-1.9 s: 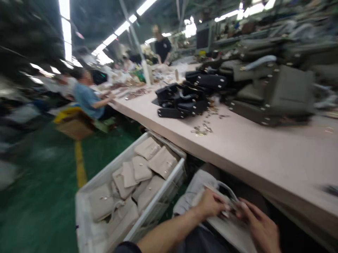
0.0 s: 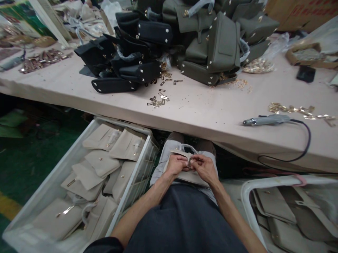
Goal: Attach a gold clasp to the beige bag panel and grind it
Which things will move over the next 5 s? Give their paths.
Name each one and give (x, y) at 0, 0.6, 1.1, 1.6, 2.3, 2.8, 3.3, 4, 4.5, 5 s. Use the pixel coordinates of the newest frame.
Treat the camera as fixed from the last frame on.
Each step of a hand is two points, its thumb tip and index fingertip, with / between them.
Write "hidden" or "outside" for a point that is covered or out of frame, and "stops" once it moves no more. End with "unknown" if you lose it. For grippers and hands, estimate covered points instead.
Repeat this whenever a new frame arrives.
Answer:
beige handbag: (189, 176) (188, 176) (188, 175) (189, 175) (195, 179) (194, 180) (194, 180) (192, 179) (188, 177) (187, 179)
gold clasp plate: (189, 162) (189, 163) (189, 162) (191, 160) (195, 157) (191, 156) (191, 157) (189, 157) (186, 155) (186, 163)
left hand: (192, 163)/(189, 161) (192, 165)/(189, 162) (193, 158)/(189, 161) (192, 156)/(190, 160) (198, 158)/(198, 161) (197, 156)/(196, 162) (196, 158)/(193, 156) (194, 157)/(190, 159) (189, 157)/(187, 159) (188, 163)/(187, 164)
right hand: (191, 162)/(191, 159) (189, 161)/(190, 160) (191, 163)/(191, 159) (196, 161)/(191, 162) (197, 155)/(194, 155) (191, 154)/(192, 155) (193, 153)/(192, 156) (190, 154)/(190, 157) (186, 152)/(186, 154) (185, 158)/(187, 164)

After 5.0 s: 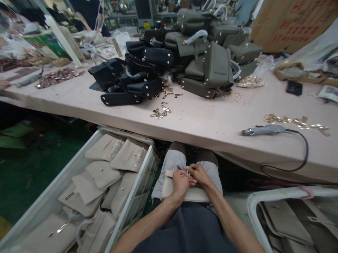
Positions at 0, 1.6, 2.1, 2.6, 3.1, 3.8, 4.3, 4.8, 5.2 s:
gold clasp backing plate: hidden hidden hidden (162, 108) (169, 111) (175, 117) (197, 165) (194, 169) (193, 168)
left hand: (190, 173)/(189, 175) (183, 173)/(181, 171) (186, 175)/(183, 172) (186, 174)/(186, 172) (188, 173)/(187, 171) (189, 171)/(190, 169) (190, 170)/(194, 168) stops
right hand: (187, 168)/(189, 175) (154, 117)/(155, 116) (160, 116)/(160, 115) (163, 106)/(163, 106) (170, 109)/(169, 110) (177, 115)/(174, 115) (199, 162)/(199, 161) (196, 164)/(195, 163) (194, 166)/(193, 165)

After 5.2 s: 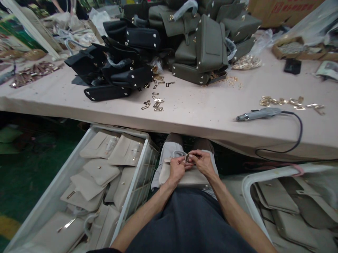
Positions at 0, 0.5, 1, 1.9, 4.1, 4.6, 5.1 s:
beige handbag: (189, 176) (188, 176) (187, 176) (186, 177) (186, 173) (187, 169) (186, 168)
grey corded rotary tool: (259, 114) (259, 114) (259, 114) (259, 114) (253, 108) (233, 94) (233, 94)
right hand: (190, 156)/(189, 155) (189, 155)/(187, 155) (190, 156)/(188, 156) (187, 156)/(187, 155) (251, 100)/(255, 100) (240, 82)/(237, 88) unknown

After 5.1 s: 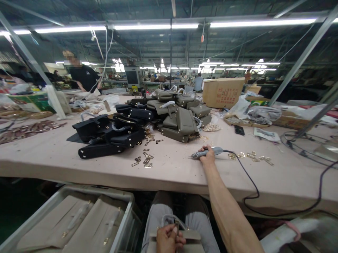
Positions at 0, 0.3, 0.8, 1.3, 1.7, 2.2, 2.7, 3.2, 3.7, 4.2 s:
beige handbag: (180, 247) (179, 247) (179, 248) (179, 250) (179, 250) (179, 251) (179, 251) (179, 250) outside outside
grey corded rotary tool: (207, 152) (207, 152) (207, 153) (209, 153) (209, 153) (209, 153) (208, 153) (209, 153) (214, 187) (199, 205)

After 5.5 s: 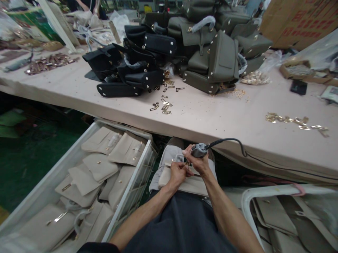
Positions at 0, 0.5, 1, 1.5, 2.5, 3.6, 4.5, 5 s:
grey corded rotary tool: (198, 151) (219, 152) (227, 154) (224, 155) (214, 158) (220, 162) (239, 162) (211, 155)
left hand: (189, 166)/(191, 170) (190, 164)/(192, 168) (189, 164)/(189, 162) (189, 165)/(188, 162) (189, 166)/(188, 164) (189, 164)/(191, 166) (190, 163)/(191, 166) (192, 164)/(193, 164)
right hand: (184, 152)/(189, 154) (208, 146)/(209, 150) (218, 146)/(220, 149) (215, 146)/(216, 150) (201, 150)/(203, 155) (199, 160)/(204, 161) (226, 156)/(228, 158) unknown

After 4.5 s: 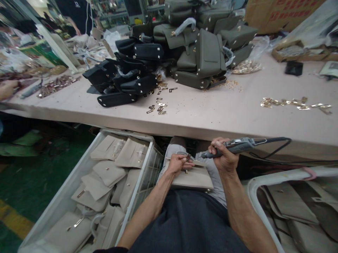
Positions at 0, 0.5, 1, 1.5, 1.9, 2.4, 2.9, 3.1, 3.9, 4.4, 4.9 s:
beige handbag: (189, 176) (188, 174) (189, 176) (189, 177) (190, 177) (190, 179) (190, 173) (187, 172) (189, 165) stops
grey corded rotary tool: (230, 148) (206, 146) (192, 145) (190, 146) (190, 146) (190, 147) (204, 142) (249, 118) (229, 98) stops
left hand: (190, 157)/(191, 161) (191, 159)/(193, 158) (189, 158)/(191, 159) (188, 160)/(189, 161) (188, 162)/(189, 161) (188, 162)/(188, 160) (188, 156)/(189, 159) (190, 155)/(189, 158) (185, 152)/(186, 155) stops

